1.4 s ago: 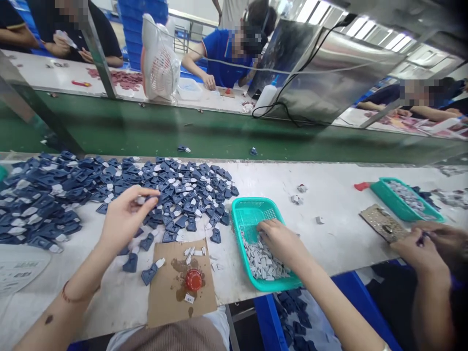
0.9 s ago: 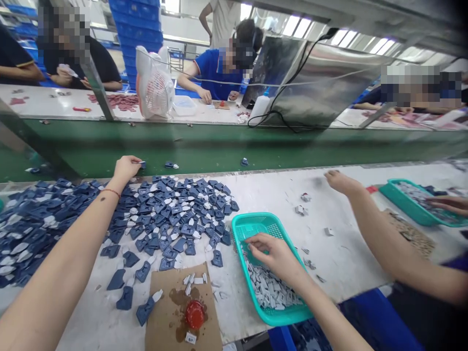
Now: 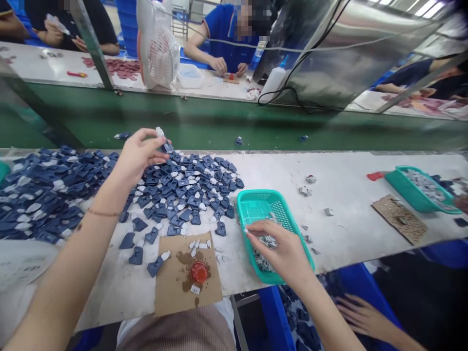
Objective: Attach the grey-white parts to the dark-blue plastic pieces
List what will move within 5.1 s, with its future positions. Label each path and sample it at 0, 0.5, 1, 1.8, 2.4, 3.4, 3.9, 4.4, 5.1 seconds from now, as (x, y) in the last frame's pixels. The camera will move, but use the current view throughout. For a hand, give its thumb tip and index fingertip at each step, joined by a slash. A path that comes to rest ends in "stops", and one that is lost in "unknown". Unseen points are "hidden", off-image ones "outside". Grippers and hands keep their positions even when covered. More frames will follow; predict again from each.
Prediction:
dark-blue plastic piece with white tip: (165, 143) (151, 272) (164, 291) (163, 301) (187, 297) (132, 170) (119, 139) stops
dark-blue plastic piece with white tip: (239, 141) (239, 141) (239, 141) (239, 141) (239, 141) (239, 141) (184, 129) (155, 158) (166, 272)
small grey-white part: (246, 231) (196, 274) (187, 284) (184, 291) hidden hidden hidden hidden hidden
left hand: (164, 141)/(162, 136) (163, 266)/(162, 255) (178, 286)/(177, 272) (180, 292)/(179, 281) (192, 291)/(204, 285) (153, 135)/(149, 131) (190, 133)/(188, 128) (173, 158)/(167, 156) (166, 275)/(165, 268)
right hand: (249, 234)/(244, 232) (201, 275)/(195, 280) (188, 287)/(186, 284) (185, 270)/(173, 265) (194, 267)/(177, 254) (265, 222)/(258, 224) unknown

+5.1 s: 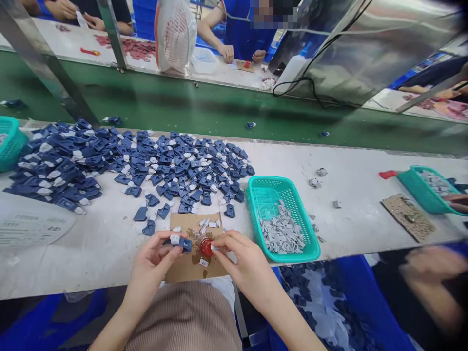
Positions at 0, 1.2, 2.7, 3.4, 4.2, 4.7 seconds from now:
dark-blue plastic piece with white tip: (181, 242) (192, 257) (241, 210) hidden hidden (150, 105)
dark-blue plastic piece with white tip: (250, 125) (250, 125) (250, 125) (250, 125) (217, 86) (196, 172)
small grey-white part: (213, 248) (203, 258) hidden hidden hidden hidden
left hand: (182, 245)/(180, 239) (197, 256)/(196, 249) (215, 208)/(229, 207) (180, 112)/(180, 115) (199, 101)/(194, 102) (191, 177)/(186, 171)
right hand: (216, 248)/(211, 251) (203, 260)/(204, 261) (255, 211)/(237, 208) (286, 208)/(279, 208) (273, 206)/(264, 204) (269, 209)/(263, 211)

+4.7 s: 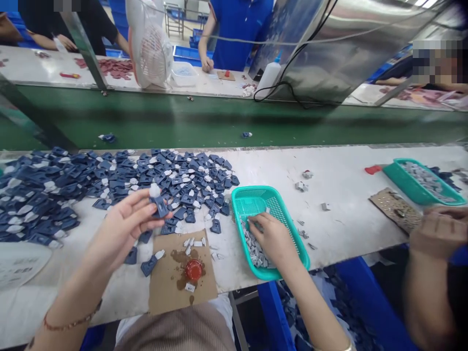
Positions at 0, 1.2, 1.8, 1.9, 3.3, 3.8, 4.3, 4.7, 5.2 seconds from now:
dark-blue plastic piece with white tip: (159, 202) (167, 285) (165, 289) (166, 289) hidden (175, 259) (146, 196) (131, 165) (119, 138)
dark-blue plastic piece with white tip: (247, 135) (247, 135) (247, 135) (247, 135) (247, 135) (247, 135) (247, 135) (247, 135) (164, 101)
small grey-white part: hidden (186, 275) (172, 292) (172, 292) hidden hidden hidden hidden hidden
left hand: (160, 203)/(158, 196) (165, 288)/(162, 281) (167, 292)/(166, 284) (167, 293)/(166, 284) unknown
right hand: (253, 221)/(248, 222) (188, 278)/(183, 277) (173, 293)/(165, 293) (173, 293)/(164, 294) (223, 284)/(195, 275) (246, 252)/(229, 247) (264, 227)/(255, 225) (260, 222)/(254, 220) unknown

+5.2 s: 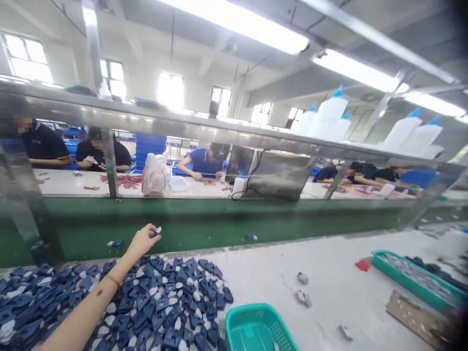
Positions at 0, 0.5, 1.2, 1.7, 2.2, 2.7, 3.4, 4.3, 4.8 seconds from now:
dark-blue plastic piece with white tip: (156, 232) outside outside outside outside outside outside outside (132, 239)
left hand: (163, 231)/(160, 230) outside outside outside outside outside outside outside (135, 246)/(134, 245)

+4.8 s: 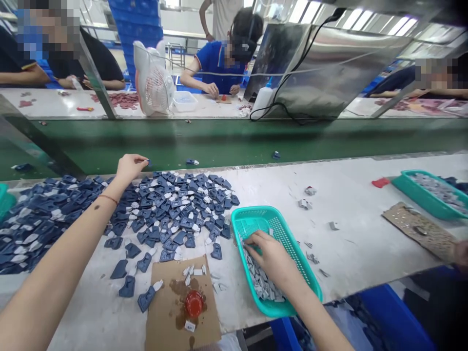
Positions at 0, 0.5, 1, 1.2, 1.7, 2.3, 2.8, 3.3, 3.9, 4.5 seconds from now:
dark-blue plastic piece with white tip: (146, 161) (113, 165) stops
dark-blue plastic piece with white tip: (192, 162) (186, 159) (174, 154) (158, 183) (102, 326) outside outside outside outside outside
small grey-white part: hidden hidden hidden hidden hidden hidden (247, 241) (186, 305) (185, 304) (175, 332)
left hand: (148, 163)/(148, 163) (180, 164)/(184, 158) (173, 154)/(176, 149) (165, 176)/(171, 171) (143, 290)/(146, 278) (124, 317)/(141, 295) (129, 318)/(142, 298) (140, 323)/(153, 300) (151, 330)/(157, 313) (162, 339)/(164, 320)
right hand: (249, 244)/(245, 247) (258, 239)/(253, 246) (250, 238)/(247, 244) (249, 242)/(245, 247) (253, 241)/(249, 239) (248, 238)/(246, 239) (248, 243)/(248, 242) (191, 309)/(187, 312) (189, 308)/(187, 317) (174, 336)/(176, 330)

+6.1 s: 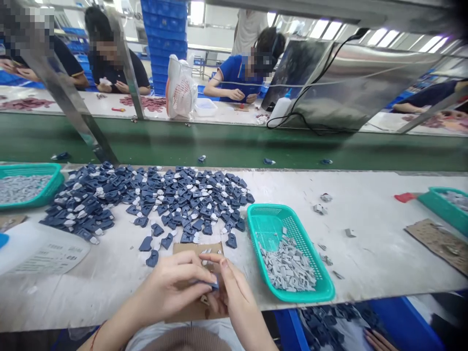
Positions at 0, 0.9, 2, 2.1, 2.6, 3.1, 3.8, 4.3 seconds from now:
dark-blue plastic piece with white tip: (212, 286) hidden (138, 158) (138, 158) (138, 158) (138, 158) hidden hidden
dark-blue plastic piece with white tip: (202, 158) (202, 158) (187, 192) (182, 222) (175, 279) (177, 285) (182, 285) (182, 291)
small grey-white part: hidden hidden (275, 218) (268, 225) (207, 279) (205, 279) (204, 283) (194, 294)
left hand: (209, 282)/(219, 279) (180, 152)/(179, 151) (188, 197)/(187, 188) (188, 228)/(185, 215) (180, 283)/(179, 267) (183, 288)/(181, 276) (190, 289)/(188, 280) (191, 296)/(187, 286)
right hand: (221, 257)/(200, 258) (287, 229)/(276, 227) (277, 223)/(271, 220) (269, 230)/(265, 226) (212, 279)/(204, 280) (209, 279)/(204, 287) (206, 283)/(202, 283) (193, 298)/(192, 292)

